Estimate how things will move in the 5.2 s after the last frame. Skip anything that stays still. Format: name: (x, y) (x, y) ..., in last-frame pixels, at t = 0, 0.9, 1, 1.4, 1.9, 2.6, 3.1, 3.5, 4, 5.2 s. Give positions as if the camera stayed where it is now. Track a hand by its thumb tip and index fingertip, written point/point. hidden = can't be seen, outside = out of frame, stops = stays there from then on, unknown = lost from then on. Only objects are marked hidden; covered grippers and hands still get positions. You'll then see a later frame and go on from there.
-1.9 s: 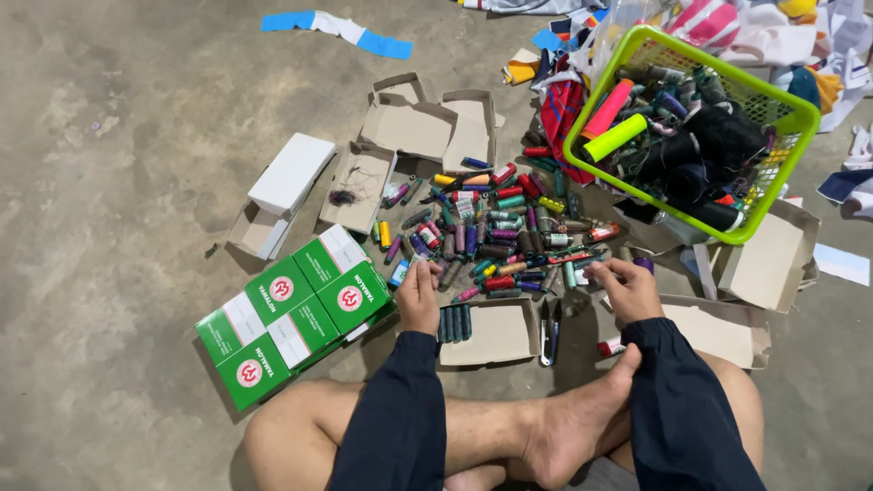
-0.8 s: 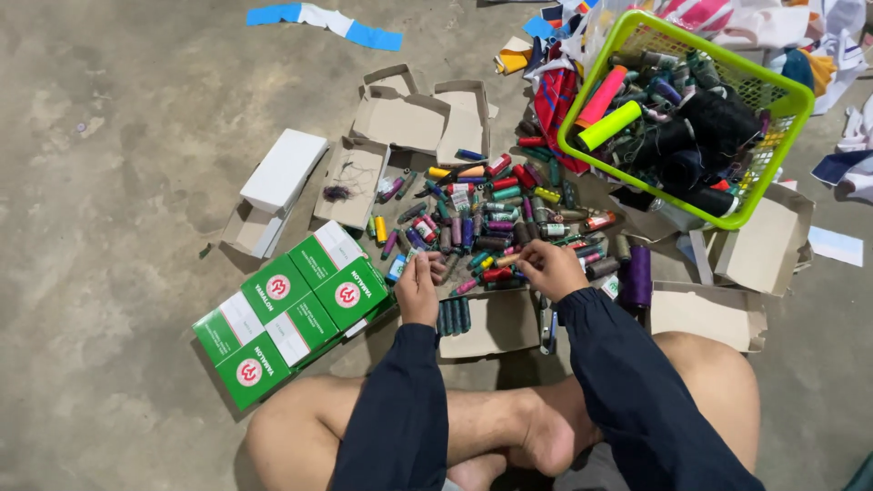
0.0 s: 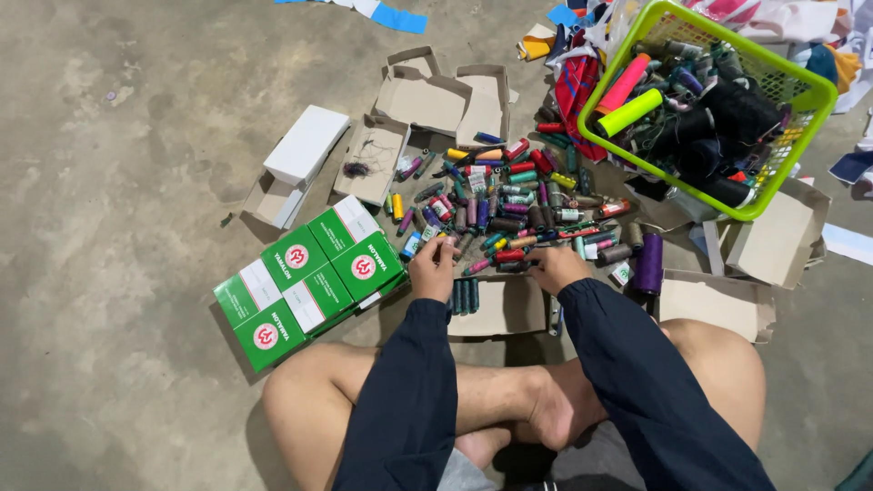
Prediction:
left hand: (445, 241)/(455, 243) (454, 292)/(448, 283) (456, 295)/(450, 286) (469, 325)/(462, 311) (474, 324)/(473, 310) (438, 243)/(420, 223) (460, 234)/(450, 215) (446, 241)/(438, 229) (459, 245)/(447, 229) (481, 243)/(475, 227)
right hand: (533, 267)/(530, 262) (520, 287)/(524, 278) (523, 296)/(526, 289) (524, 324)/(529, 312) (522, 328)/(522, 312) (519, 287)/(515, 280) (518, 287)/(511, 281) (519, 289)/(517, 282) (523, 278)/(520, 266) (530, 200)/(534, 179)

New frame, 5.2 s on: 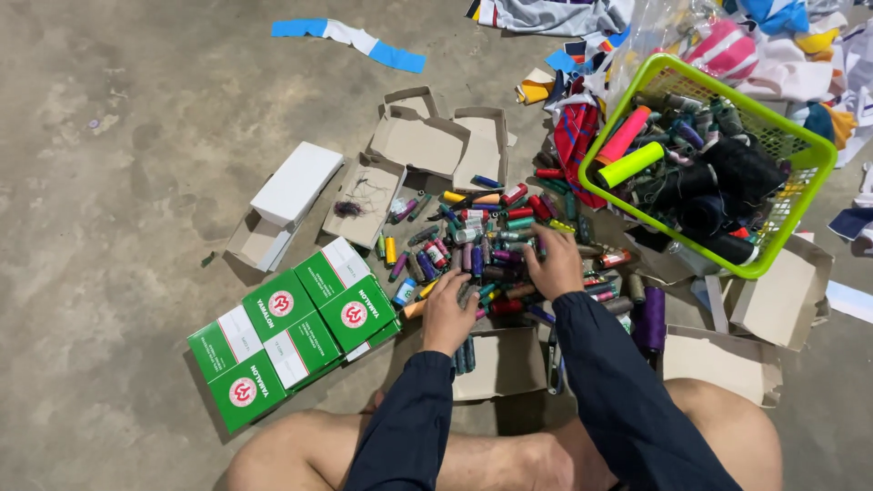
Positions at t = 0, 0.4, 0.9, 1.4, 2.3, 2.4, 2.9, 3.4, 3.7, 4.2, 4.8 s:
slim dark green thread spool: hidden hidden (522, 215) (514, 221) (516, 392) (503, 396) (492, 377) (486, 349) (487, 342) (509, 295) hidden
left hand: (476, 295)/(470, 277) (469, 287)/(466, 270) (468, 286)/(466, 271) (465, 282)/(463, 267) (495, 386)/(505, 363) (490, 385)/(491, 367) (490, 369)/(483, 360) (448, 355)/(438, 341) (446, 356)/(441, 340) (445, 350)/(447, 335) (520, 376)/(515, 355)
right hand: (527, 249)/(530, 228) (507, 237)/(512, 225) (501, 223)/(526, 197) (506, 241)/(523, 205) (511, 429)/(509, 361) (504, 435)/(495, 376) (497, 390)/(494, 380) (495, 363)/(498, 362) (495, 359)/(494, 350) (514, 310)/(519, 294) (495, 358)/(493, 360)

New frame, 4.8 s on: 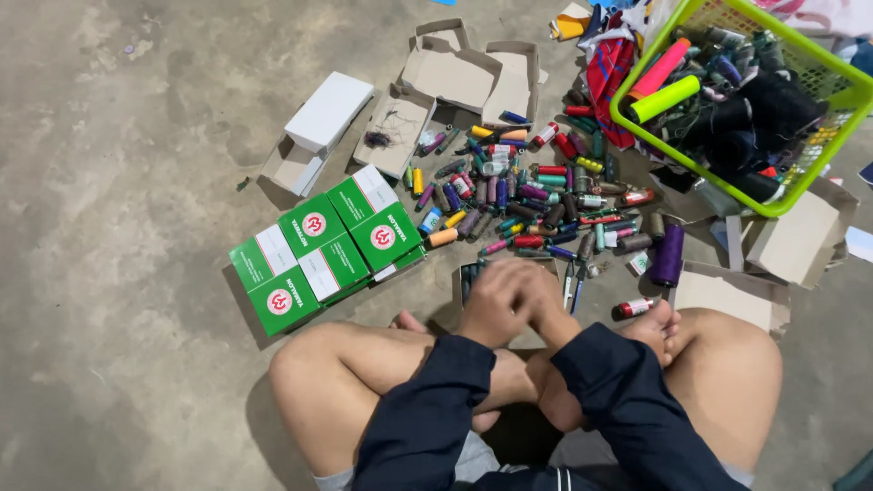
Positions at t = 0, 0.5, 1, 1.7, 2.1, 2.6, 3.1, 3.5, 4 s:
slim dark green thread spool: hidden hidden (476, 246) (509, 214) hidden hidden hidden hidden hidden
left hand: (542, 290)/(538, 272) (630, 356)/(600, 344) (597, 341)/(574, 330) (541, 276)/(530, 274) (558, 278)/(536, 256) (584, 318)/(581, 316) (587, 333)/(586, 323) (501, 224)/(505, 214) (491, 204)/(495, 199)
right hand: (514, 286)/(512, 288) (488, 274)/(492, 275) (480, 260)/(486, 255) (508, 228)/(513, 225) (535, 199)/(540, 194) (626, 182)/(605, 187) (613, 196)/(597, 204) (611, 186)/(617, 181) (609, 173)/(619, 173)

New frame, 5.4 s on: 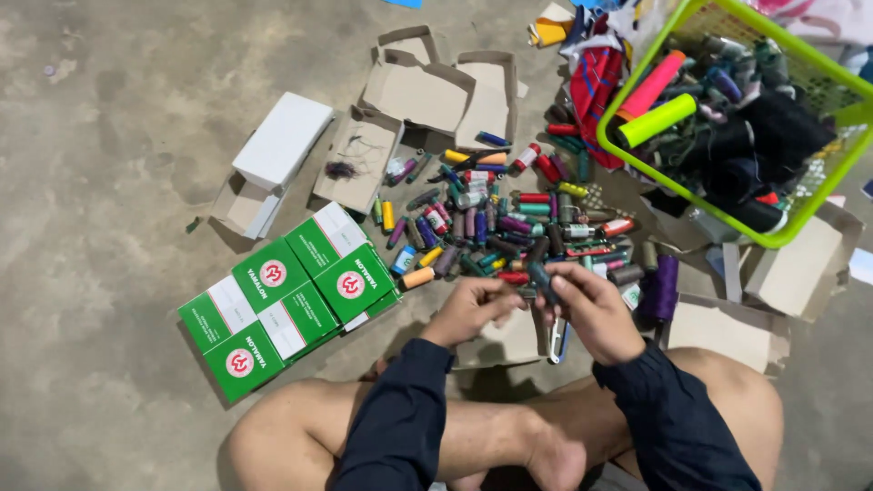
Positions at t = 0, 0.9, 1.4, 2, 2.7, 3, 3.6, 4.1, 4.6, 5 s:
thread snips: (559, 338) (559, 338) (559, 338) (559, 338) (560, 287) (558, 295) (527, 347) (518, 355) (517, 362) (522, 351)
dark teal thread spool: (543, 282) (585, 319) (493, 411) (500, 362) (462, 351) (454, 347) (452, 335) (481, 340) (489, 345) (504, 349)
left hand: (519, 300)/(521, 306) (574, 361)/(563, 281) (491, 414)/(503, 414) (488, 372)/(494, 371) (457, 346)/(453, 374) (445, 343)/(461, 359) (442, 329)/(449, 352) (476, 343)/(484, 351) (485, 347)/(493, 354) (499, 365)/(506, 355)
right hand: (557, 281)/(543, 269) (609, 319)/(586, 307) (510, 430)/(504, 401) (516, 365)/(509, 364) (555, 305)/(569, 306) (563, 306)/(573, 307) (525, 353)/(513, 330) (498, 372)/(497, 331) (497, 377)/(499, 321) (504, 364)/(501, 329)

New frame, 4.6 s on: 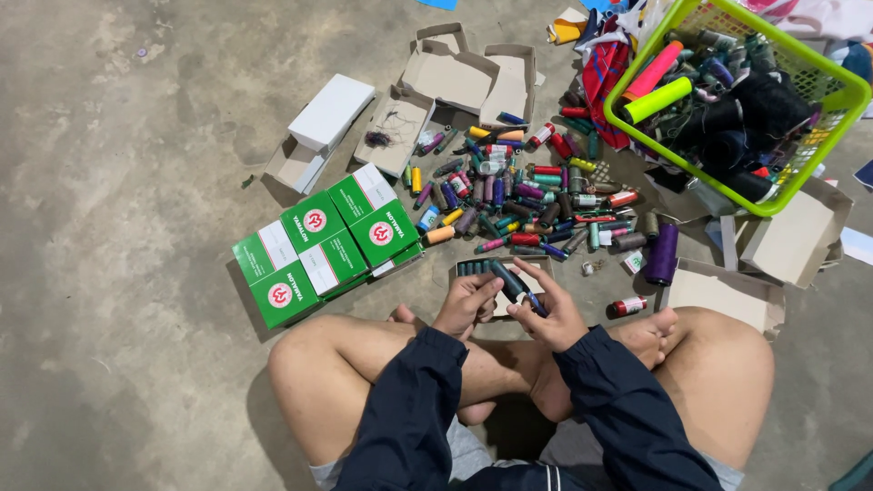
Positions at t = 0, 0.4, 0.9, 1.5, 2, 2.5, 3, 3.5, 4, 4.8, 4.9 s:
thread snips: (529, 296) (534, 290) (529, 291) (530, 294) (521, 294) (533, 281) (519, 272) (508, 264) (539, 273) (605, 293) (605, 293)
left hand: (501, 277)/(508, 283) (513, 298)/(519, 292) (517, 286)/(517, 296) (507, 295)/(507, 304) (513, 296)/(510, 311) (512, 291)/(514, 305) (451, 258)/(468, 263) (463, 256)/(475, 250) (472, 254)/(488, 247) (475, 267)/(483, 263) (471, 262)/(475, 254)
right hand: (510, 307)/(514, 259) (517, 300)/(516, 268) (520, 298)/(512, 270) (539, 278)/(522, 308) (523, 282)/(527, 307) (516, 292)/(523, 298) (507, 281)/(522, 286) (503, 277)/(509, 275) (552, 270)/(566, 245) (514, 272)/(513, 272) (520, 267)/(519, 268)

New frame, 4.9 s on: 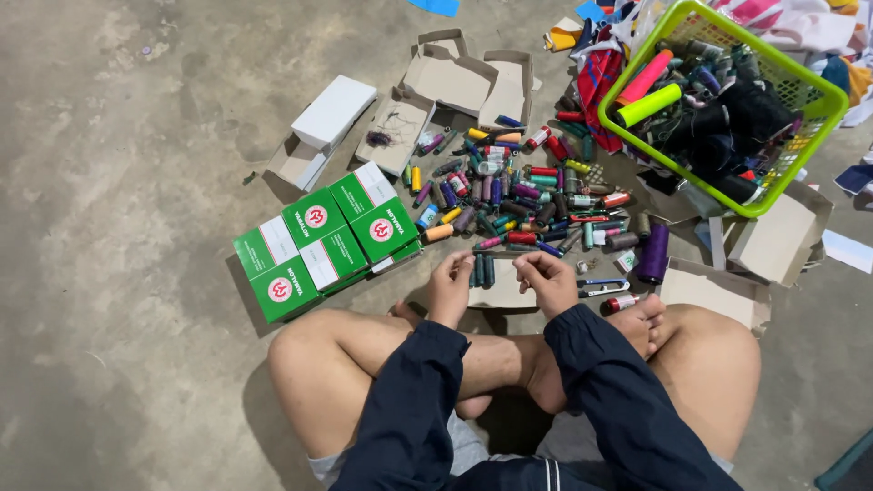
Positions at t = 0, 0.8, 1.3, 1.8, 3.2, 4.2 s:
left hand: (470, 258)/(474, 251) (469, 251)/(494, 237) (479, 259)/(493, 234) (461, 249)/(475, 244) (470, 250)/(481, 247) (467, 246)/(491, 259)
right hand: (518, 262)/(517, 264) (514, 265)/(513, 258) (507, 268)/(506, 266) (533, 260)/(530, 276) (514, 265)/(503, 264) (509, 271)/(504, 261)

